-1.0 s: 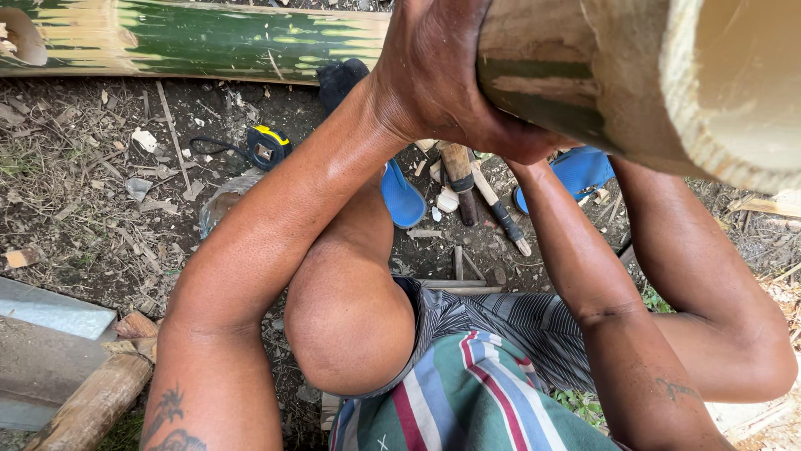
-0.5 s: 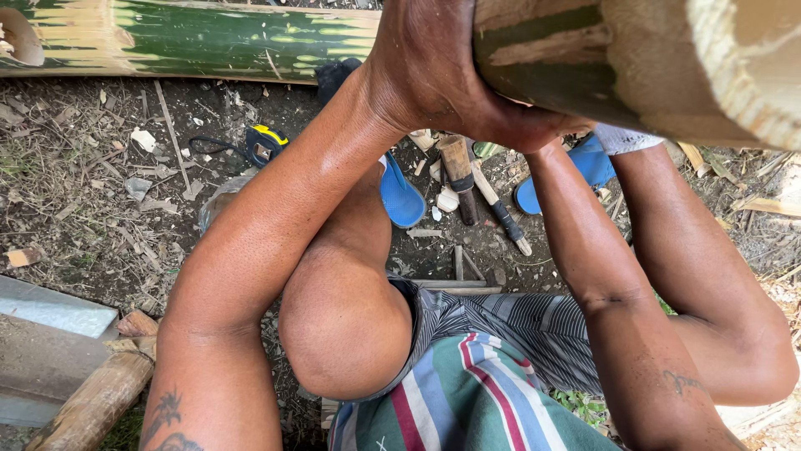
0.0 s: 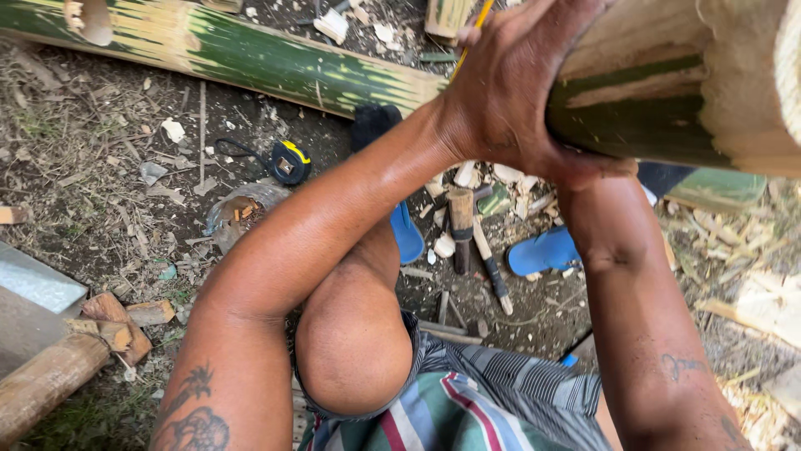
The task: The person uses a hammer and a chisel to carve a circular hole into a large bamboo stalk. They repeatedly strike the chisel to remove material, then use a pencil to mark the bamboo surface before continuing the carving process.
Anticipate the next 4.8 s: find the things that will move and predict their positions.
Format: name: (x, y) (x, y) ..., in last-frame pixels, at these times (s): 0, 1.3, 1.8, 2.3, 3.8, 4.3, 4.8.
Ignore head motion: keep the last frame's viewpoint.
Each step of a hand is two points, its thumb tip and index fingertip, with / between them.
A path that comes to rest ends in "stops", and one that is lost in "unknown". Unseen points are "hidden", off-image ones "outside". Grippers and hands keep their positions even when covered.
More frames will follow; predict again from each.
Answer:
short bamboo tube: hidden hidden hidden (630, 51) hidden hidden (573, 72)
yellow pencil: (476, 28) (520, 81) (526, 98) (627, 81) (437, 218) stops
claw hammer with wooden handle: (487, 257) (487, 257) (487, 257) (487, 257) (483, 226) (485, 225) (499, 231)
right hand: (487, 59)/(484, 60) (504, 81)/(514, 105) (517, 86)/(507, 102) (561, 83)/(632, 58) (474, 240)/(488, 231) (479, 242)/(495, 237) (499, 242)/(500, 241)

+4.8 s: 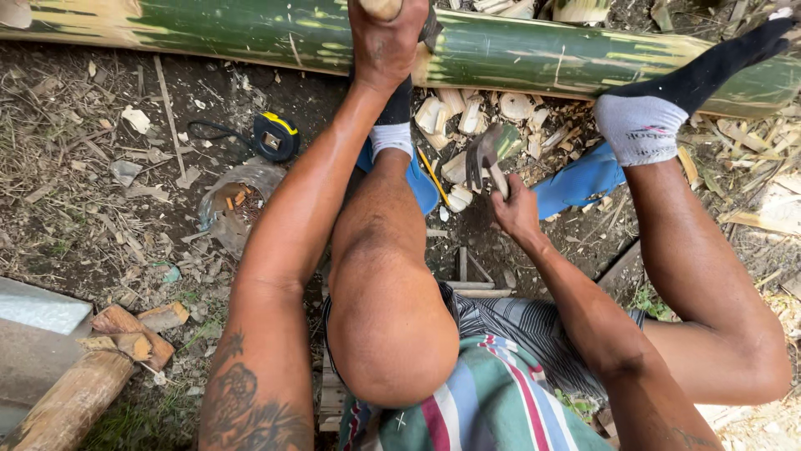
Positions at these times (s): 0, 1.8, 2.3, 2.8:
claw hammer with wooden handle: (498, 179) (309, 19) hidden hidden
chisel with thick wooden handle: hidden (368, 1) outside hidden
right hand: (499, 190)/(501, 187) (365, 35)/outside unknown

